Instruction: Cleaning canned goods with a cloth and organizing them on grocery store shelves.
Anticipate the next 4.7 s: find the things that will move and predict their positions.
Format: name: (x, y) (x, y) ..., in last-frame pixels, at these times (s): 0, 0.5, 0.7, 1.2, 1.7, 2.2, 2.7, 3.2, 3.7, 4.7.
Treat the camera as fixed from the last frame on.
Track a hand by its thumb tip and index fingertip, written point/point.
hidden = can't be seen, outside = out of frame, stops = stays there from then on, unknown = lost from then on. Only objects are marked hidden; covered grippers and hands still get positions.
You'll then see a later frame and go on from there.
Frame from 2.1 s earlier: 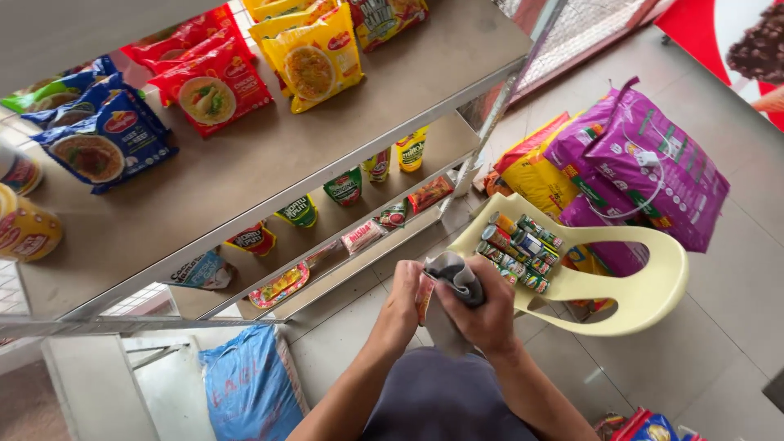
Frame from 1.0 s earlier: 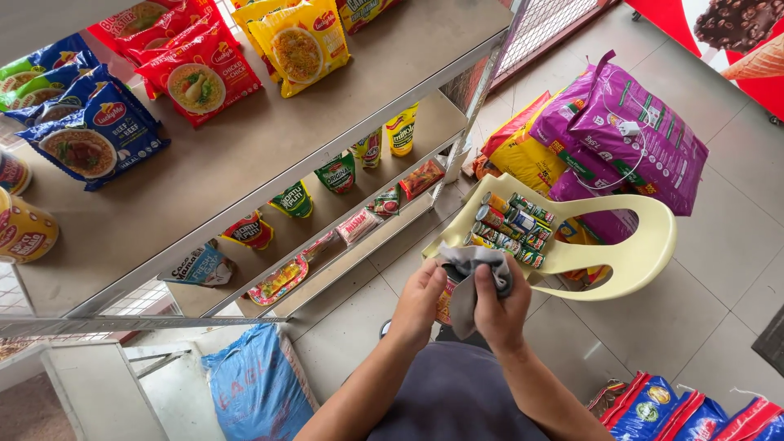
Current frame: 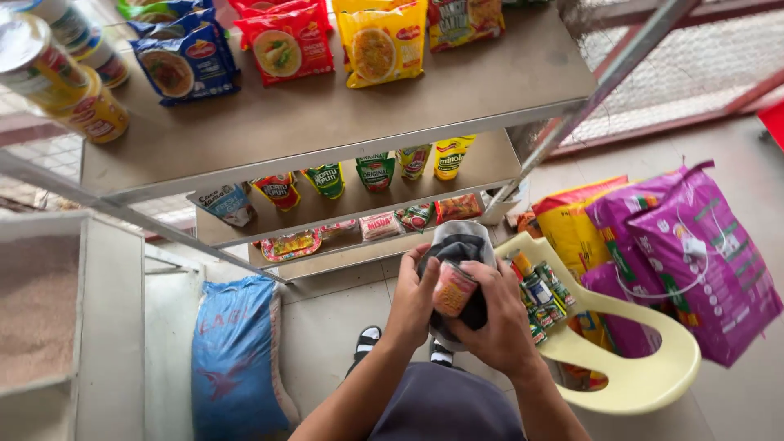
small pink and orange can: (452, 292) (475, 281) (472, 276) (467, 280) (424, 263) (398, 264) (433, 279) (460, 288) (517, 275) (439, 324)
gray cleaning cloth: (459, 260) (464, 295) (457, 298) (445, 273) (408, 252) (388, 233) (420, 248) (447, 249) (494, 254) (422, 255)
left hand: (429, 256)/(427, 242) (440, 269)/(479, 257) (433, 272)/(473, 262) (442, 262)/(451, 253) (403, 239)/(422, 238) (382, 231)/(397, 228) (419, 249)/(430, 245) (452, 261)/(462, 249) (506, 270)/(509, 250) (419, 270)/(432, 262)
right hand: (449, 316)/(466, 262) (469, 304)/(485, 251) (470, 302)/(478, 251) (465, 311)/(459, 257) (414, 285)/(422, 233) (381, 285)/(404, 233) (406, 293)/(437, 247) (448, 301)/(469, 249) (499, 298)/(528, 245) (442, 334)/(435, 285)

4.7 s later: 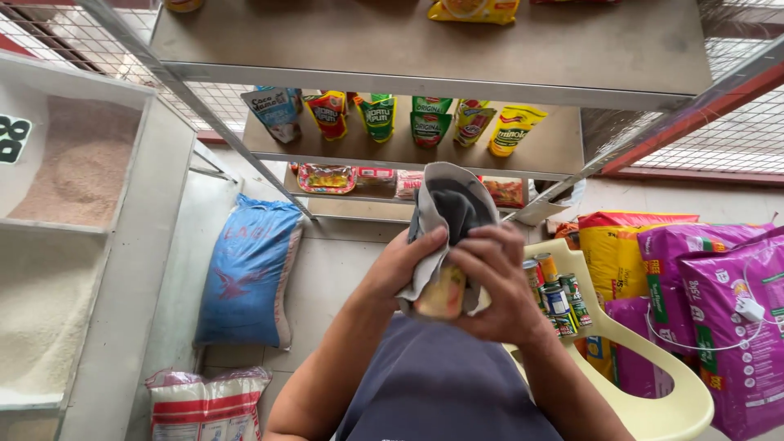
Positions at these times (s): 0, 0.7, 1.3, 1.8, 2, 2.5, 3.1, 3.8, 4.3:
small pink and orange can: (443, 292) (406, 208) (424, 225) (495, 275) (557, 271) (632, 307) (565, 300) (420, 265) (411, 259)
gray cleaning cloth: (448, 220) (392, 191) (418, 196) (491, 237) (530, 266) (602, 287) (556, 256) (420, 235) (403, 230)
left hand: (441, 233)/(455, 232) (394, 204)/(412, 183) (421, 206)/(441, 195) (500, 253)/(510, 240) (541, 274)/(553, 261) (621, 303)/(627, 283) (568, 277)/(578, 262) (422, 242)/(444, 238) (404, 246)/(424, 235)
right hand: (444, 302)/(452, 249) (388, 232)/(404, 177) (397, 242)/(434, 188) (479, 287)/(518, 237) (532, 295)/(581, 246) (598, 324)/(655, 280) (536, 305)/(593, 275) (393, 270)/(436, 228) (383, 268)/(420, 226)

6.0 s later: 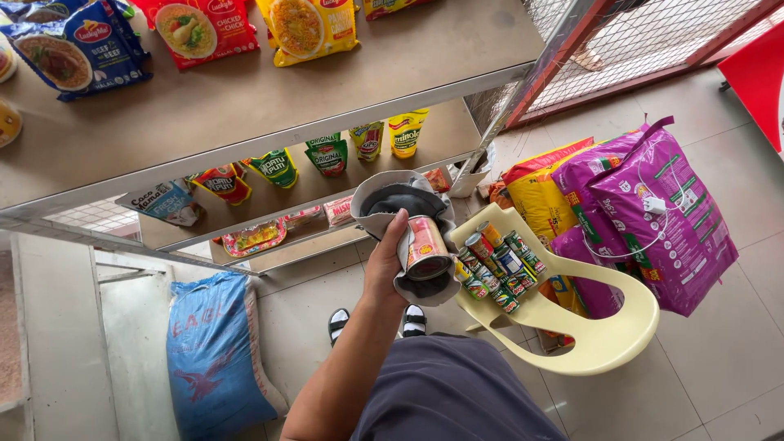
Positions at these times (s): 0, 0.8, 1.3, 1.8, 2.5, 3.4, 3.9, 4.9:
small pink and orange can: (424, 247) (409, 248) (501, 360) (489, 429) (524, 408) (448, 287) (361, 281) (304, 297)
gray cleaning cloth: (399, 224) (387, 223) (499, 309) (513, 381) (519, 368) (427, 256) (347, 247) (310, 258)
left hand: (400, 213)/(426, 222) (381, 216)/(410, 222) (519, 329)/(531, 320) (519, 415)/(533, 400) (523, 398)/(545, 378) (441, 264)/(450, 250) (352, 258)/(370, 238) (307, 266)/(335, 251)

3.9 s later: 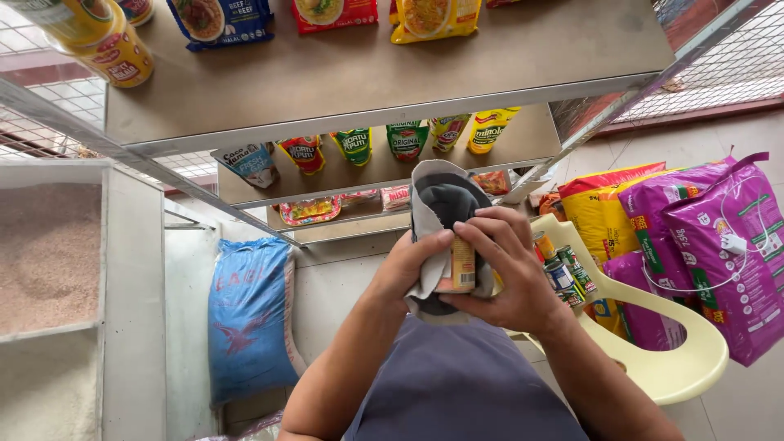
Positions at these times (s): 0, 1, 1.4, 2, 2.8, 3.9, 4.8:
small pink and orange can: (459, 265) (397, 272) (426, 272) (423, 287) (496, 281) (469, 275) (458, 315)
gray cleaning cloth: (442, 229) (403, 235) (410, 238) (420, 247) (473, 258) (456, 270) (447, 313)
left hand: (451, 240)/(464, 224) (403, 242)/(426, 232) (426, 259)/(436, 231) (431, 259)/(446, 252) (483, 264)/(485, 260) (467, 276)/(464, 261) (456, 316)/(459, 305)
right hand: (448, 289)/(461, 227) (388, 292)/(408, 234) (422, 284)/(427, 231) (417, 305)/(441, 260) (486, 294)/(503, 256) (464, 285)/(468, 257) (457, 330)/(463, 302)

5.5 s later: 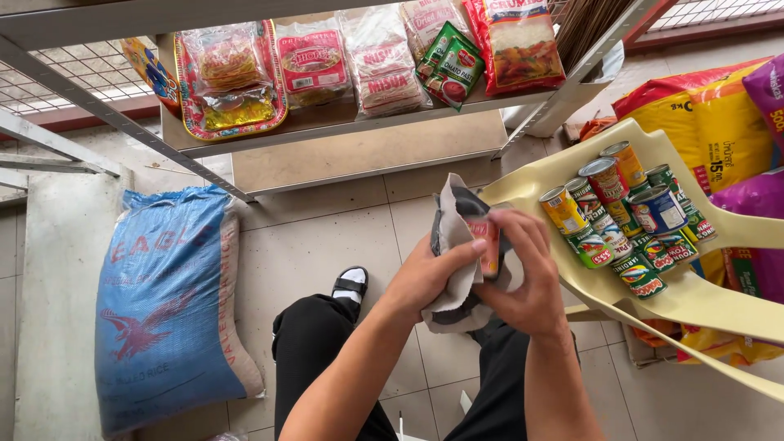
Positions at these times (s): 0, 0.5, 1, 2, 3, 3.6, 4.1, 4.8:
small pink and orange can: (485, 246) (488, 236) (479, 269) (494, 368) outside (428, 371) (413, 303) (399, 282)
gray cleaning cloth: (457, 251) (462, 246) (448, 267) (465, 329) outside (407, 338) (397, 277) (382, 265)
stack of Misua noodle packs: (381, 64) (381, 64) (381, 64) (381, 64) (381, 64) (381, 64) (381, 64) (408, 58)
left hand: (477, 240)/(486, 232) (484, 253)/(486, 226) (470, 275)/(479, 253) (476, 319)/(490, 322) outside (403, 339)/(421, 333) (399, 293)/(414, 274) (393, 290)/(402, 262)
right hand: (482, 274)/(493, 211) (478, 275)/(491, 211) (471, 296)/(495, 243) (467, 384)/(501, 330) outside (481, 217)/(485, 200) (441, 95)/(476, 83) (448, 79)/(449, 82)

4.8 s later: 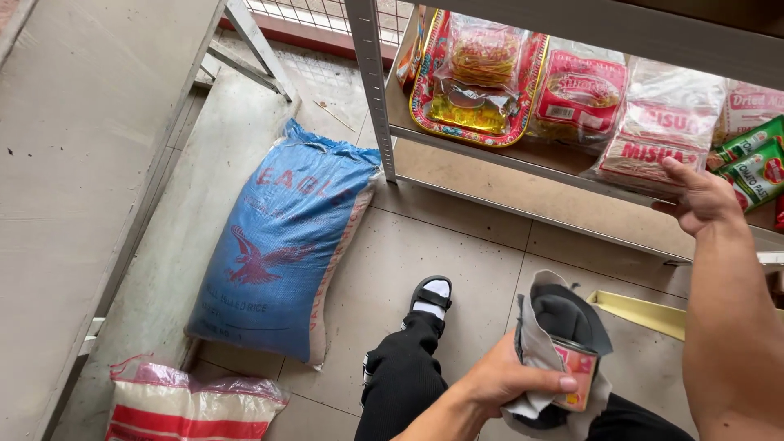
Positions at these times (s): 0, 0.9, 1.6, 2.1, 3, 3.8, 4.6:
small pink and orange can: (572, 375) (545, 364) (540, 356) (535, 353) (594, 427) outside outside
gray cleaning cloth: (556, 344) (533, 338) (529, 329) (522, 321) (564, 399) (656, 431) (732, 385)
stack of Misua noodle packs: (662, 127) (743, 183) (657, 141) (625, 133) (659, 208) stops
left hand: (569, 384)/(577, 350) (544, 361)/(550, 339) (539, 352)/(544, 328) (523, 322)/(534, 321) (599, 440)/(594, 391) (662, 400)/(694, 426) outside/(767, 373)
right hand: (667, 161)/(660, 163) (719, 227)/(750, 203) (655, 176)/(669, 151) (634, 156)/(638, 159) outside/(602, 393) outside (759, 435)/outside

